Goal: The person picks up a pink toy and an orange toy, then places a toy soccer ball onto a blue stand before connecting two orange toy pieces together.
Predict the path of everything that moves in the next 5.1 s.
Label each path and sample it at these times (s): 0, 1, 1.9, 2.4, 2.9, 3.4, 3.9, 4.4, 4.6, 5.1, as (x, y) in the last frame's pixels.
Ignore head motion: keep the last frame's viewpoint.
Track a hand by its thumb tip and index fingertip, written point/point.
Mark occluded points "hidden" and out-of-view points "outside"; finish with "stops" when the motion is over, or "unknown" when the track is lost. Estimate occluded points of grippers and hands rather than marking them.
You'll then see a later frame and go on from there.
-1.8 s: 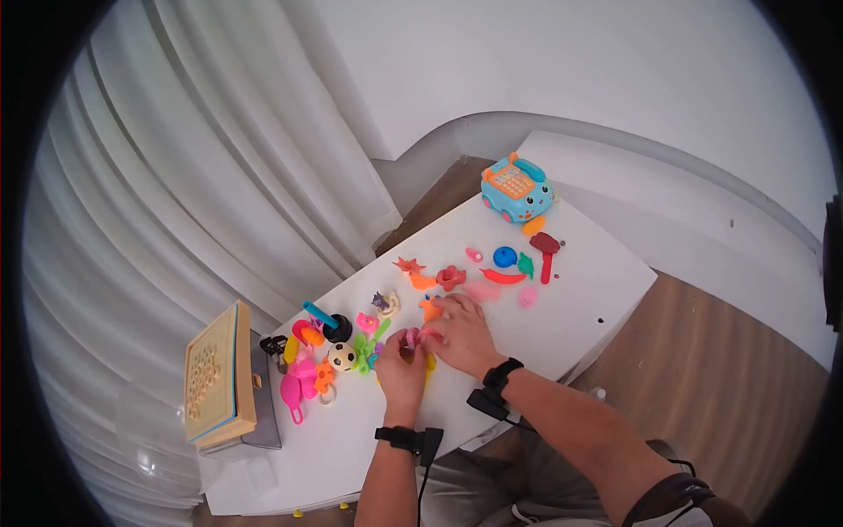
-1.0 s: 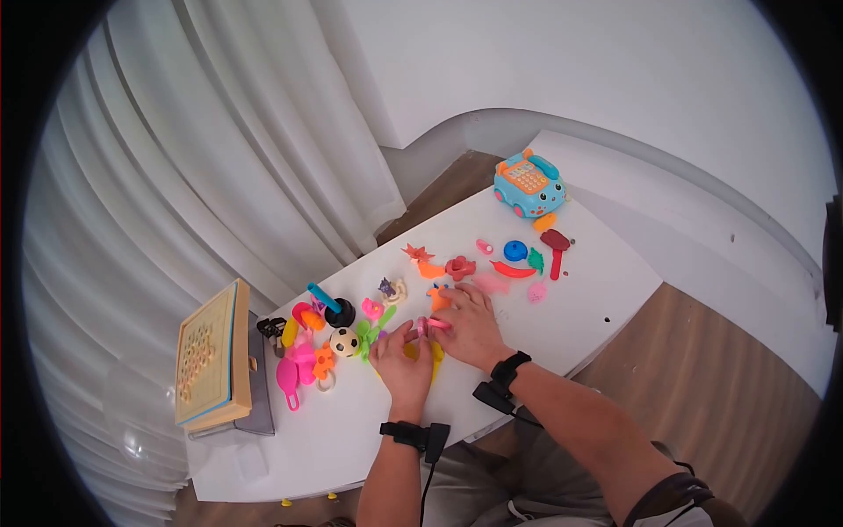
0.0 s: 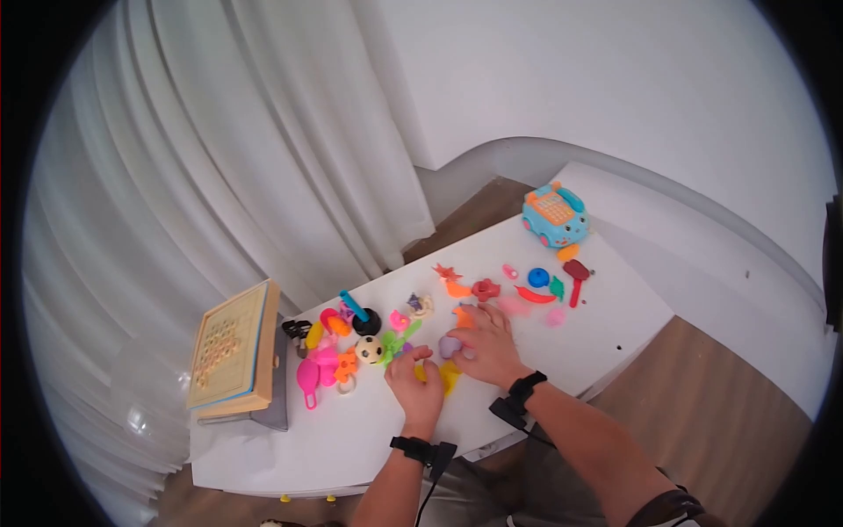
pink heart-shaped frame: (460, 342) (457, 341) hidden hidden hidden (489, 331) (488, 335) (465, 344) stops
lavender and pink toy insert: (449, 347) (452, 344) (455, 337) (460, 324) (457, 342) (456, 356) (434, 355) (447, 357) (449, 356) (458, 359)
yellow plastic mold: (441, 377) (441, 377) (443, 361) (420, 362) (416, 362) (391, 378) (375, 377) stops
left hand: (426, 363)/(425, 352) (417, 385)/(414, 375) (455, 370)/(438, 350) (433, 365)/(419, 351) (461, 374)/(441, 339) (461, 374)/(449, 350) (442, 362)/(422, 349) (454, 368)/(440, 347) (456, 369)/(442, 348) (463, 374)/(449, 346)
right hand: (459, 355)/(453, 337) (455, 354)/(453, 334) (467, 346)/(465, 337) (466, 334)/(468, 328) (463, 338)/(462, 326) (458, 349)/(455, 339) (497, 337)/(492, 316) (469, 355)/(470, 333) (467, 360)/(469, 336) (470, 363)/(464, 342)

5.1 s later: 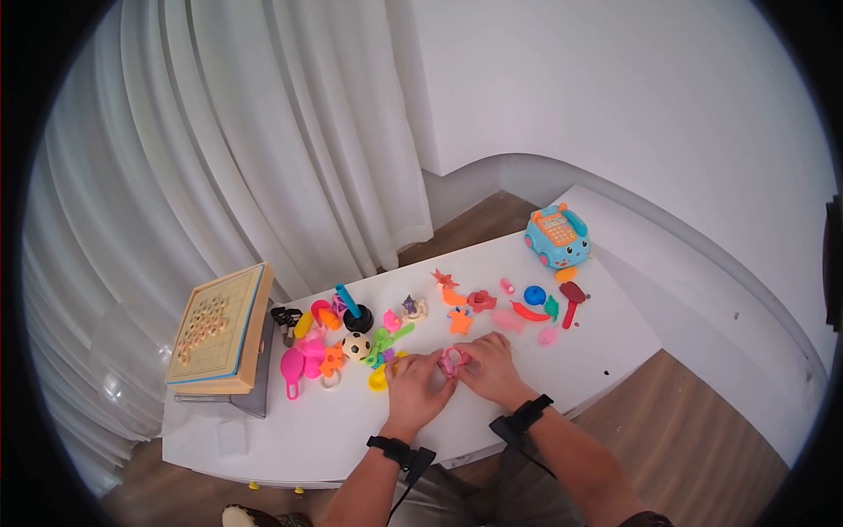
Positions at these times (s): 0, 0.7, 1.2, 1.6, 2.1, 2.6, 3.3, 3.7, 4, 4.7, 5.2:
left hand: (451, 382)/(441, 352) (451, 381)/(445, 350) (449, 380)/(445, 351) (441, 380)/(434, 356) (428, 372)/(418, 351) (437, 357)/(442, 349) (433, 352)/(450, 366) (435, 354)/(450, 373) (433, 352)/(455, 377) (441, 356)/(457, 381) (443, 358)/(456, 380)
right hand: (459, 371)/(456, 350) (460, 362)/(450, 350) (454, 366)/(450, 354) (438, 374)/(441, 362) (450, 369)/(448, 360) (453, 376)/(451, 359) (458, 360)/(454, 352) stops

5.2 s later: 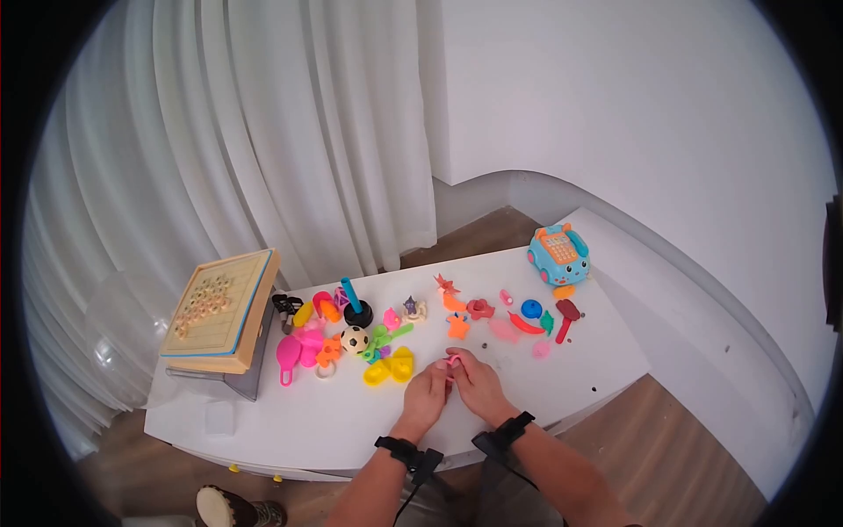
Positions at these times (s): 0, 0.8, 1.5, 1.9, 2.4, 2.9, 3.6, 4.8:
pink heart-shaped frame: (453, 361) (444, 369) (443, 371) (444, 372) (445, 371) (445, 372) (437, 375) (432, 364)
left hand: (439, 359)/(449, 382) (428, 351)/(445, 385) (431, 353)/(443, 377) (430, 354)/(444, 380) (434, 354)/(445, 379) (433, 354)/(445, 376) (424, 363)/(438, 368) (438, 367)/(435, 367)
right hand: (455, 363)/(451, 351) (453, 361)/(454, 368) (448, 365)/(455, 374) (451, 361)/(454, 375) (450, 360)/(456, 372) (452, 359)/(457, 372) (442, 374)/(454, 376) (451, 381)/(446, 344)

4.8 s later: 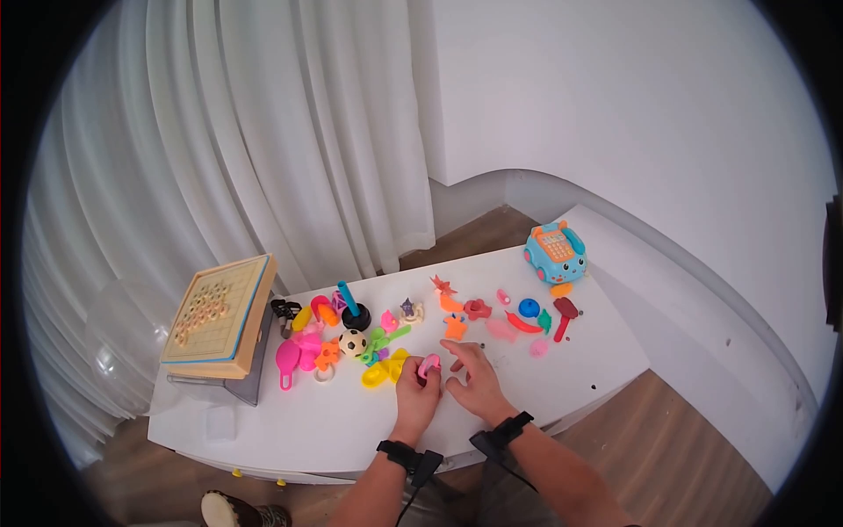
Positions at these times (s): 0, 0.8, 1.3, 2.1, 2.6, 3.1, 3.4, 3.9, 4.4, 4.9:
right hand: (449, 382)/(443, 345) (450, 381)/(441, 358) (457, 376)/(448, 355) (450, 364)/(455, 354) (451, 364)/(458, 352) (451, 367)/(457, 352) (455, 357)/(457, 352) stops

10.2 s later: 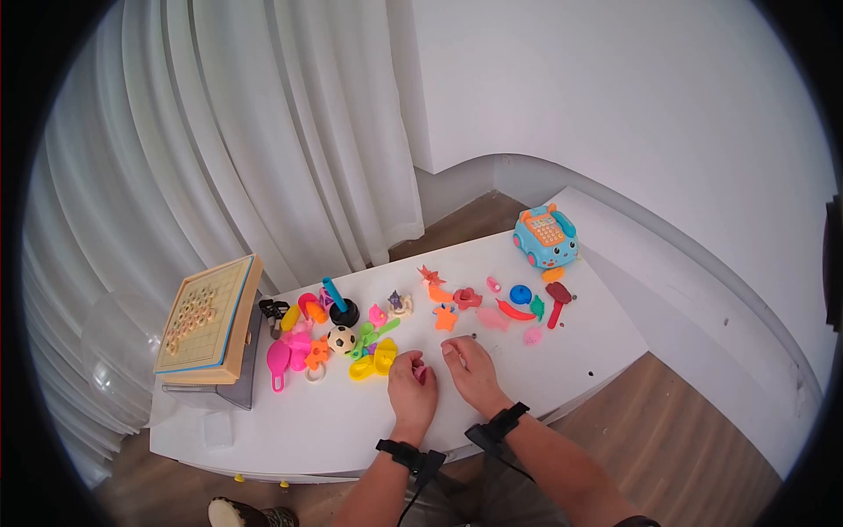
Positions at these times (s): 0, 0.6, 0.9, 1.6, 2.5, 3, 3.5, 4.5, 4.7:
pink heart-shaped frame: (421, 374) (424, 375) (415, 384) (394, 402) (327, 409) (295, 409) stops
yellow plastic mold: (373, 361) (373, 361) (370, 360) (361, 371) (312, 382) (288, 387) stops
toy soccer ball: (341, 340) (341, 340) (341, 340) (341, 340) (341, 340) (341, 340) (341, 338) (402, 372) (432, 362)
left hand: (430, 370)/(419, 356) (428, 372)/(423, 358) (418, 382)/(403, 371) (398, 403)/(387, 382) (317, 397)/(310, 379) (376, 390)/(370, 370) (342, 357)/(320, 322) (410, 383)/(387, 358) (440, 384)/(418, 346)

